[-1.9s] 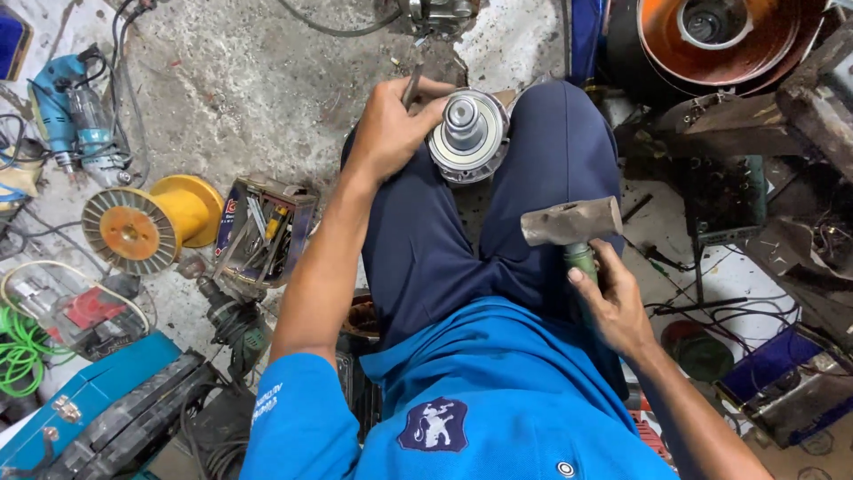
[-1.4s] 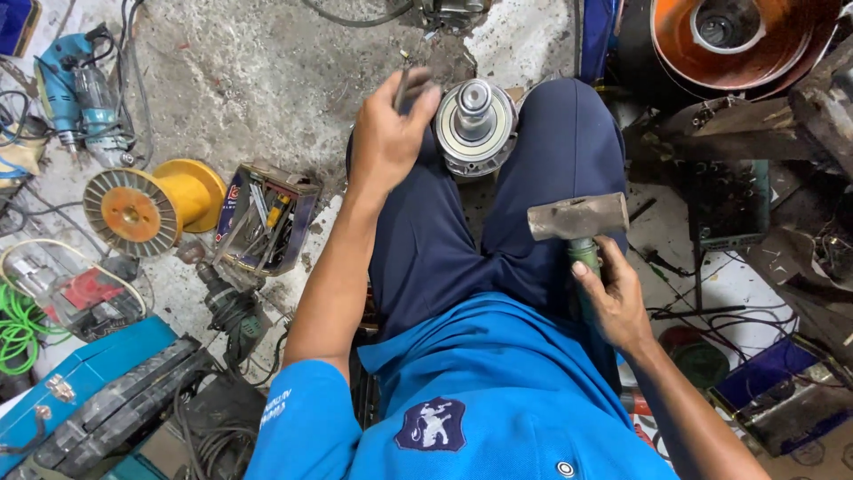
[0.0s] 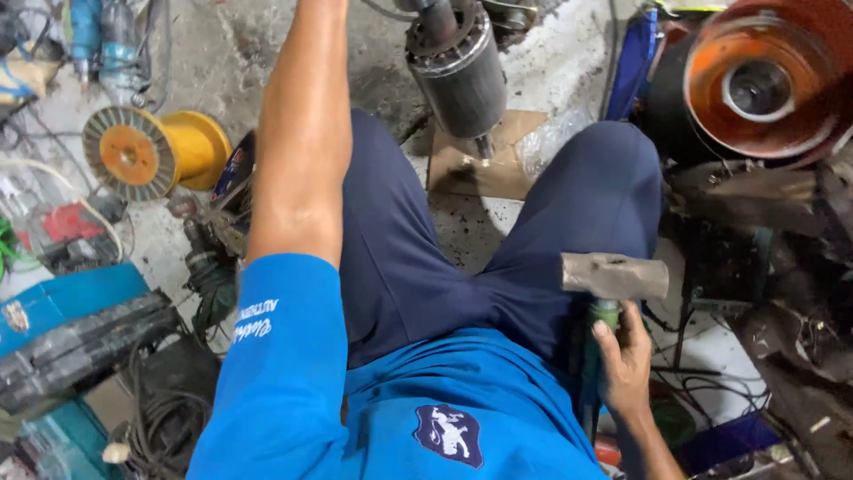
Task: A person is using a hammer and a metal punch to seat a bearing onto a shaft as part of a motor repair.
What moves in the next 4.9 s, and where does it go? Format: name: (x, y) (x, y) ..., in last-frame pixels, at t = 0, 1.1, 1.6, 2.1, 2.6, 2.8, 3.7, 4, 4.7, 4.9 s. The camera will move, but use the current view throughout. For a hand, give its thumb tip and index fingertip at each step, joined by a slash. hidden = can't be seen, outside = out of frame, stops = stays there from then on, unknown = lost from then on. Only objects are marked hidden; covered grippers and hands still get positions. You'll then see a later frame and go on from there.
small sledgehammer with green handle: (612, 283) (597, 262) (594, 259) (589, 256) (588, 255) (586, 252) (585, 256) (589, 256) (594, 253) (596, 253)
flat dark metal punch: hidden (471, 102) (492, 110) (467, 126) (471, 130) (469, 126) (421, 101) (436, 102) (464, 112) (427, 102)
motor rotor with shaft and bearing: (456, 69) (499, 133) (518, 135) (506, 136) (506, 143) (506, 145) stops
left hand: outside (523, 117)/(518, 89) (549, 113)/(519, 96) (544, 128)/(498, 117) (543, 135)/(496, 119) (544, 142)/(503, 112) (423, 80)/(440, 73) (454, 92)/(455, 91) (477, 119)/(486, 94) (441, 99)/(441, 70)
right hand: (596, 327)/(600, 299) (586, 304)/(586, 280) (582, 299)/(582, 278) (581, 297)/(578, 276) stops

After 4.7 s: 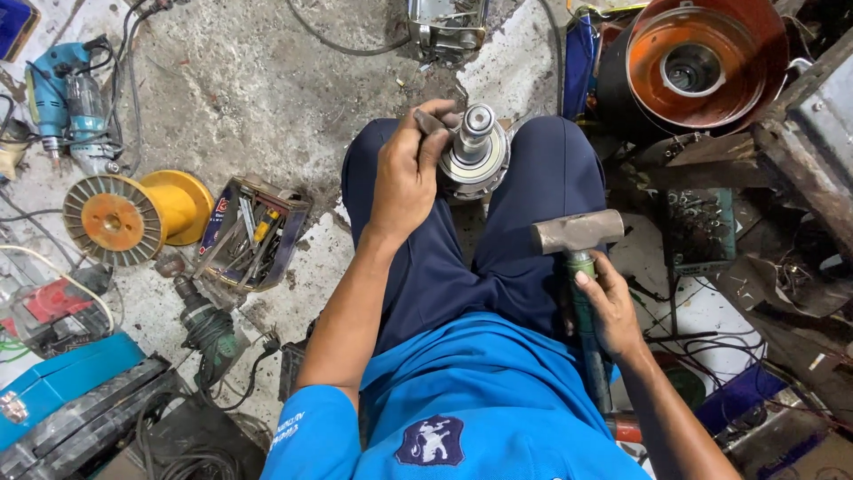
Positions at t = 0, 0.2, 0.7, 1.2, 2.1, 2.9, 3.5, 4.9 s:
small sledgehammer with green handle: (578, 239) (580, 238) (577, 242) (575, 240) (576, 241) (580, 244) (588, 245) (590, 141)
flat dark metal punch: (432, 127) (395, 124) (420, 73) (431, 141) (447, 173) (502, 113) (506, 147) (503, 157)
motor rotor with shaft and bearing: (473, 151) (473, 151) (473, 151) (474, 155) (482, 159) (466, 167) stops
left hand: (445, 132)/(450, 107) (408, 119)/(404, 92) (469, 91)/(479, 83) (482, 158)/(492, 119) (497, 156)/(479, 116) (507, 130)/(525, 107) (506, 138)/(515, 152) (481, 160)/(496, 167)
right hand: (577, 278)/(570, 259) (579, 278)/(571, 260) (573, 284)/(568, 263) (573, 279)/(567, 259) (579, 279)/(568, 258) (579, 282)/(569, 262) (578, 289)/(582, 262) (592, 232)/(611, 169)

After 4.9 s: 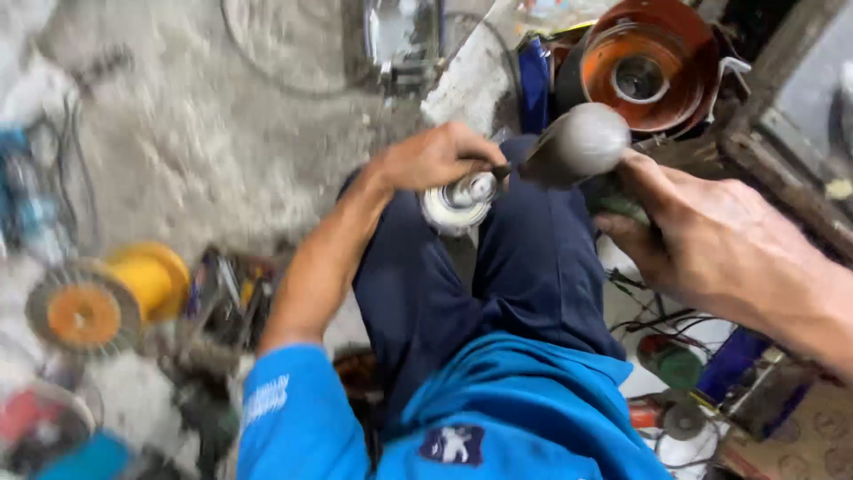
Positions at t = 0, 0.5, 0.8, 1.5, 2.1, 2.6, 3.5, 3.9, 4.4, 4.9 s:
small sledgehammer with green handle: (581, 149) (679, 182) (606, 233) (563, 220) (562, 220) (564, 217) (564, 216) (562, 214) (587, 223) (576, 216)
flat dark metal punch: (497, 172) (490, 164) (414, 114) (414, 176) (436, 188) (436, 200) (470, 202) (477, 206) (487, 207) (487, 198)
motor rotor with shaft and bearing: (457, 199) (457, 199) (457, 199) (457, 199) (457, 199) (457, 199) (474, 171) stops
left hand: (476, 177)/(491, 182) (480, 168)/(495, 172) (425, 118)/(430, 104) (430, 173)/(416, 140) (461, 191)/(449, 155) (450, 197)/(440, 187) (474, 204)/(488, 192) (488, 201)/(495, 188) stops
right hand: (597, 231)/(603, 172) (667, 252)/(683, 208) (592, 297)/(596, 255) (554, 270)/(557, 241) (552, 268)/(557, 239) (556, 264)/(557, 238) (556, 265)/(557, 238) (554, 264)/(556, 234) (577, 272)/(589, 229) (595, 282)/(610, 225)

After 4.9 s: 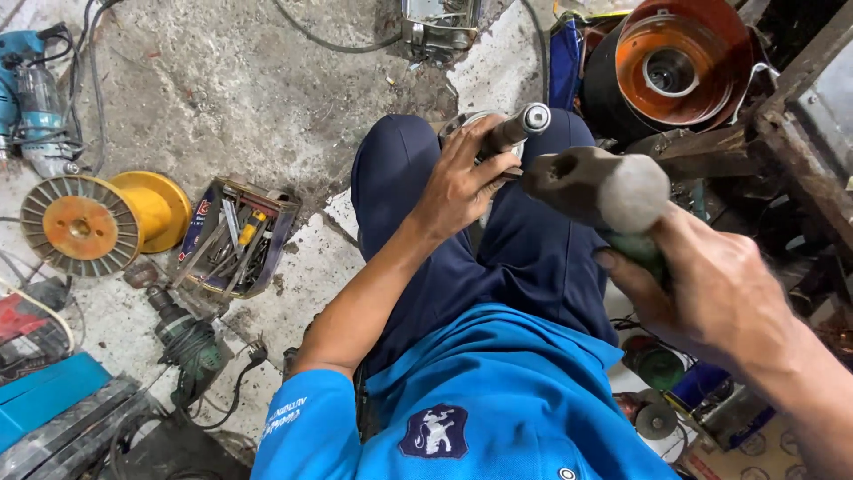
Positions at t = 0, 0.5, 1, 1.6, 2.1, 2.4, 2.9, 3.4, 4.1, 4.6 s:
small sledgehammer with green handle: (602, 196) (587, 194) (690, 227) (575, 237) (571, 243) (578, 242) (579, 246) (576, 242) (573, 238) (572, 237)
flat dark metal punch: (509, 173) (510, 169) (501, 172) (487, 119) (487, 148) (522, 184) (480, 146) (488, 108) (494, 172) (481, 161)
motor rotor with shaft and bearing: (496, 139) (499, 133) (492, 135) (498, 148) (508, 163) (516, 162) (508, 150) (508, 154) (515, 167) (516, 167)
left hand: (504, 175)/(515, 162) (509, 174)/(519, 155) (502, 175)/(507, 161) (517, 156)/(523, 90) (523, 164)/(527, 137) (554, 194)/(562, 154) (519, 137)/(502, 107) (529, 132)/(540, 95) (552, 164)/(532, 127) (534, 161)/(522, 123)
right hand: (611, 265)/(636, 209) (636, 261)/(647, 212) (673, 290)/(702, 251) (573, 287)/(581, 253) (575, 282)/(575, 254) (578, 283)/(578, 259) (579, 286)/(576, 260) (579, 284)/(575, 257) (576, 279)/(572, 249) (575, 278)/(570, 249)

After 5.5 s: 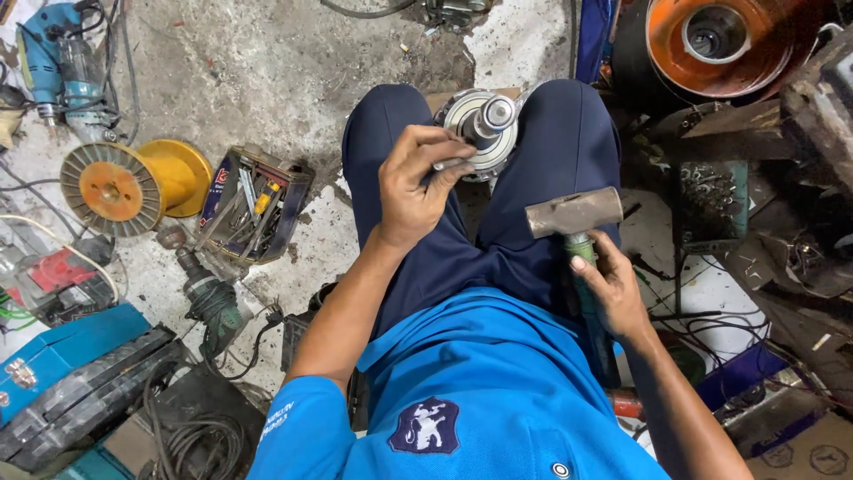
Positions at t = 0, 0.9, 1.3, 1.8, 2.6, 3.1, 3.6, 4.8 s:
small sledgehammer with green handle: (576, 220) (570, 220) (589, 223) (584, 213) (549, 207) (629, 255) (561, 246) (554, 244)
flat dark metal punch: (450, 163) (479, 164) (480, 164) (490, 165) (472, 165) (392, 114) (475, 104) (457, 137)
motor rotor with shaft and bearing: (478, 132) (480, 122) (476, 123) (480, 124) (473, 120) (458, 126) (474, 140) (483, 133)
left hand: (472, 162)/(474, 147) (482, 167)/(491, 160) (485, 166)/(493, 157) (486, 165)/(497, 156) (479, 167)/(491, 149) (423, 127)/(420, 119) (511, 142)/(534, 82) (527, 145)/(491, 99)
right hand: (574, 261)/(571, 235) (567, 266)/(567, 233) (576, 275)/(591, 229) (592, 277)/(612, 213) (570, 285)/(594, 232) (611, 314)/(620, 287) (560, 288)/(566, 256) (556, 288)/(557, 255)

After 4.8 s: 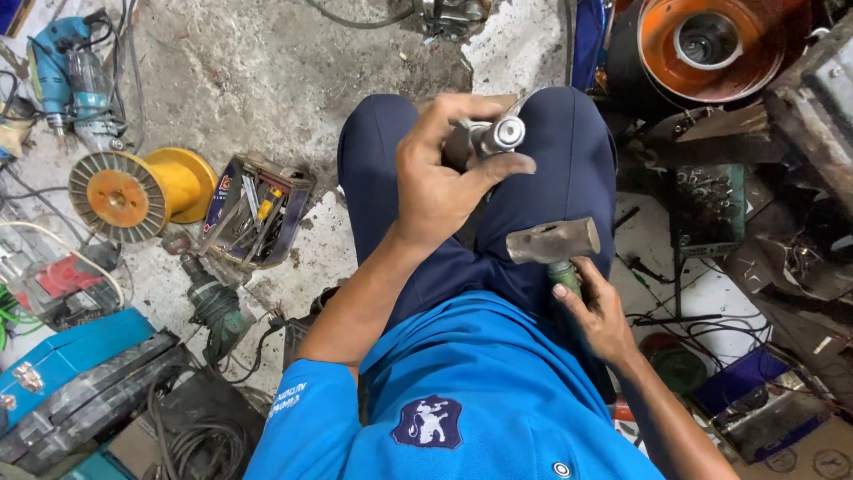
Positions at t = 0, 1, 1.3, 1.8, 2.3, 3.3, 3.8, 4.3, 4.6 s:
small sledgehammer with green handle: (554, 248) (547, 247) (550, 244) (550, 245) (549, 248) (566, 244) (566, 205) (735, 239) (616, 215)
flat dark metal punch: (457, 147) (429, 142) (387, 126) (449, 170) (469, 180) (484, 184) (485, 178) (491, 177) (476, 175)
motor rotor with shaft and bearing: (482, 143) (458, 149) (461, 140) (461, 140) (461, 140) (467, 141) (470, 139) (470, 137) (459, 138)
left hand: (524, 154)/(489, 111) (474, 159)/(469, 117) (403, 134)/(398, 97) (464, 174)/(466, 161) (473, 173)/(479, 159) (483, 178)/(490, 170) (486, 177)/(490, 166) (490, 177)/(495, 164) (479, 175)/(481, 162)
right hand: (556, 291)/(557, 259) (550, 290)/(550, 264) (552, 287)/(555, 257) (554, 286)/(550, 257) (556, 288)/(553, 265) (561, 295)/(568, 258) (581, 274)/(607, 238) (666, 281)/(682, 215) (618, 292)/(657, 256)

